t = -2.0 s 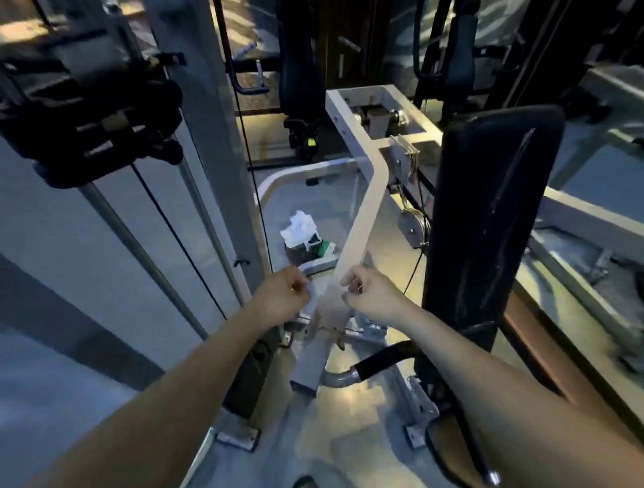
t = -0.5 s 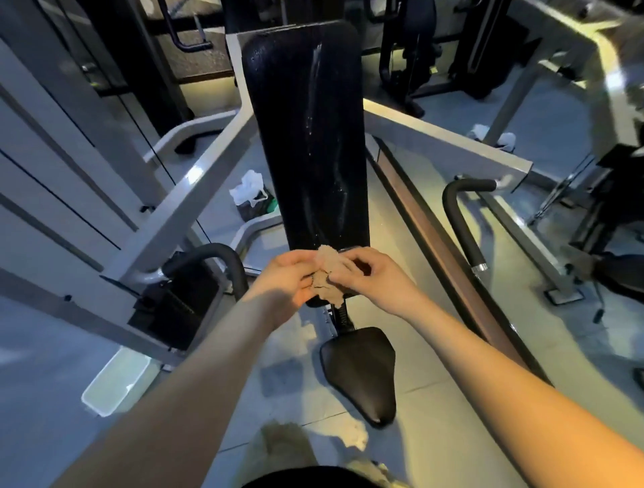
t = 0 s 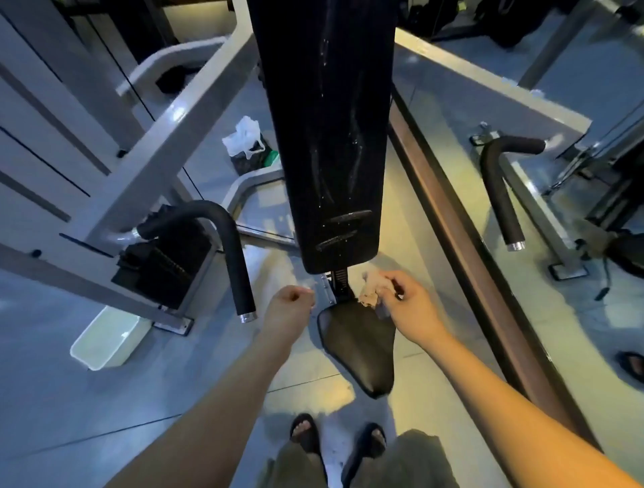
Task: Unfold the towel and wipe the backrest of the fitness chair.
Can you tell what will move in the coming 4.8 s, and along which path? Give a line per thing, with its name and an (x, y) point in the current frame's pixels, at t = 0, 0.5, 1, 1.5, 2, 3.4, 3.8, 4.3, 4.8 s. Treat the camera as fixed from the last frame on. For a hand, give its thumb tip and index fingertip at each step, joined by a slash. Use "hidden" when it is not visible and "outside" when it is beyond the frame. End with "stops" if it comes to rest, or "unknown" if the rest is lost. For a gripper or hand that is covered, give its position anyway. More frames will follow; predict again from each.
small beige towel: (374, 288) (372, 289) (357, 272) (355, 256) (333, 258) (348, 242) (331, 244) (324, 249) (319, 257)
left hand: (308, 293)/(314, 299) (302, 274)/(302, 270) (298, 249)/(295, 244) (294, 250)/(304, 253) (291, 249)/(303, 251) stops
right hand: (381, 289)/(374, 281) (378, 286)/(373, 284) (360, 275)/(357, 272) (357, 263)/(358, 255) (338, 266)/(336, 256) (352, 248)/(352, 240) (337, 246)/(335, 241) (332, 255)/(327, 249) (326, 259)/(323, 255)

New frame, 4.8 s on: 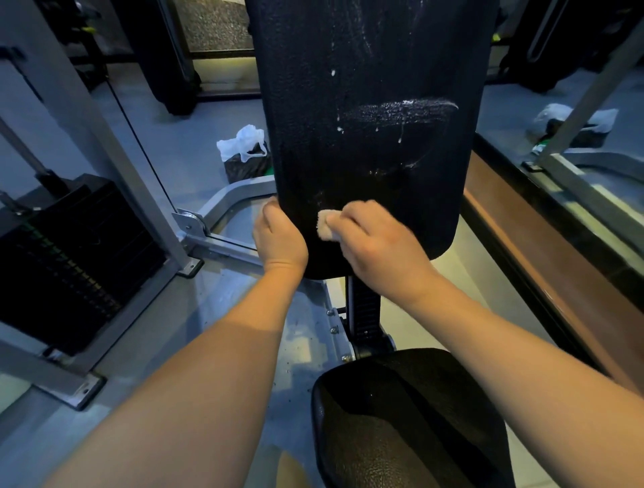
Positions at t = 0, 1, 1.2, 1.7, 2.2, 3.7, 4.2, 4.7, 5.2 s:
small beige towel: (327, 224) (332, 190) (325, 208) (357, 138) (327, 161) (410, 177) (427, 229) (438, 206) (455, 149)
left hand: (270, 205)/(297, 205) (269, 207)/(296, 209) (270, 207)/(297, 206) (271, 208)/(297, 208) (272, 207)/(298, 206) (268, 211)/(292, 214) (277, 213)/(269, 208) (348, 255)/(344, 168) (340, 241)/(344, 170)
right hand: (345, 228)/(336, 219) (350, 186)/(343, 171) (344, 212)/(338, 209) (378, 158)/(364, 140) (343, 177)/(336, 171) (418, 203)/(418, 193) (439, 230)/(436, 224) (429, 223)/(440, 199) (458, 167)/(457, 146)

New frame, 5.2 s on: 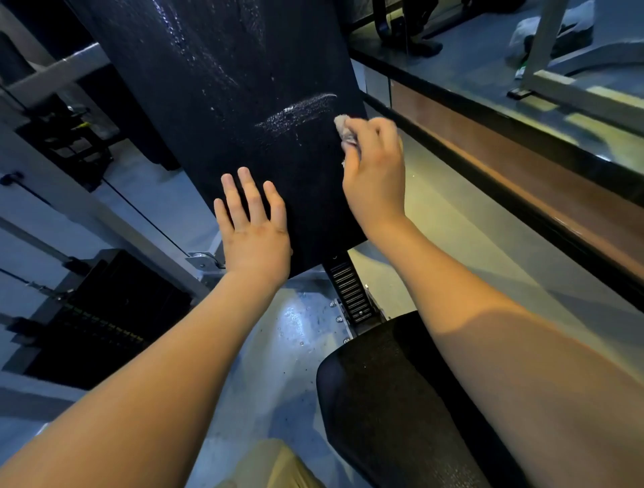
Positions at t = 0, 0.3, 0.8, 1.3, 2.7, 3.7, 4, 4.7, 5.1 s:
small beige towel: (345, 131) (351, 118) (348, 100) (376, 125) (385, 238) (348, 258) (383, 236) (347, 260) (337, 259)
left hand: (288, 241)/(262, 182) (283, 241)/(261, 184) (286, 240)/(262, 184) (284, 240)/(264, 186) (280, 244)/(264, 188) (269, 267)/(270, 222) (269, 266)/(271, 219) (264, 265)/(269, 219) (246, 271)/(262, 225)
right hand: (354, 145)/(347, 128) (361, 134)/(352, 117) (364, 117)/(351, 98) (382, 129)/(367, 120) (387, 238)/(387, 225) (354, 259)/(359, 250) (375, 241)/(381, 226) (349, 260)/(343, 250) (342, 255)/(347, 247)

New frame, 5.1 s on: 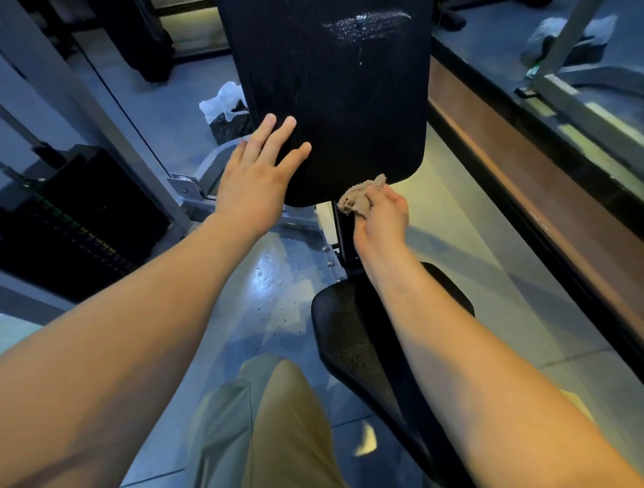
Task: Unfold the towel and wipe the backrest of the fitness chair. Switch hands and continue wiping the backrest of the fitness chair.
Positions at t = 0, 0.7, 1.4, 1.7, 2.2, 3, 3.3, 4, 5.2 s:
small beige towel: (359, 196) (321, 215) (319, 210) (301, 212) (320, 210) (271, 185) (271, 182) (260, 152) (267, 71)
left hand: (271, 187)/(300, 141) (300, 224)/(307, 213) (327, 216)/(330, 211) (310, 215)/(306, 205) (325, 219)/(321, 200) (274, 199)/(271, 160) (279, 192)/(266, 164) (268, 154)/(268, 135) (262, 120)/(273, 66)
right hand: (366, 193)/(371, 186) (330, 202)/(326, 202) (340, 189)/(344, 176) stops

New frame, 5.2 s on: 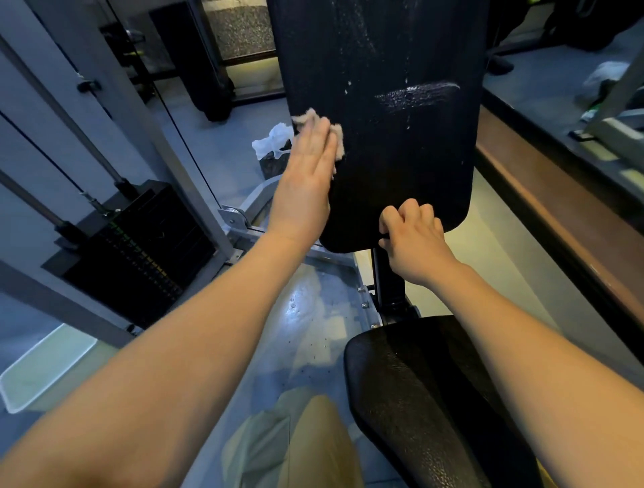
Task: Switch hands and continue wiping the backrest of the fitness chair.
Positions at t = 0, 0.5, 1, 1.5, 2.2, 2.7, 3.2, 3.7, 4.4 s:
small beige towel: (320, 135) (318, 141) (341, 147) (357, 180) (368, 276) (397, 289) (433, 269) (447, 262) (482, 145)
left hand: (311, 175)/(326, 131) (307, 184)/(326, 146) (333, 194)/(356, 168) (342, 224)/(365, 201) (378, 268)/(375, 265) (381, 248)/(388, 263) (423, 250)/(423, 267) (442, 232)/(454, 246) (352, 189)/(358, 172)
right hand: (383, 236)/(385, 224) (384, 238)/(386, 227) (383, 236)/(385, 225) (385, 238)/(386, 226) (375, 282)/(380, 276) (411, 260)/(414, 261) (448, 276)/(435, 244) (484, 228)/(471, 256) (485, 161)/(495, 131)

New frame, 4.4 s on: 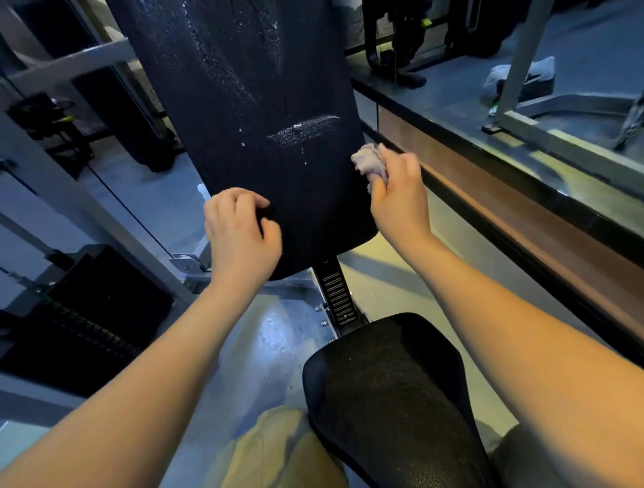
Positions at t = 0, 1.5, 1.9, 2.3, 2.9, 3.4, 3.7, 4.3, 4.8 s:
small beige towel: (369, 162) (323, 120) (322, 140) (330, 139) (301, 121) (290, 123) (272, 127) (232, 132) (236, 161)
left hand: (261, 221)/(264, 205) (274, 221)/(263, 193) stops
right hand: (375, 175)/(377, 148) (334, 131)/(330, 116) (328, 138)/(325, 141) (322, 149)/(330, 121) (308, 132)/(306, 116) (294, 139)/(294, 120) (280, 134)/(277, 123) (244, 129)/(240, 125) (248, 160)/(247, 157)

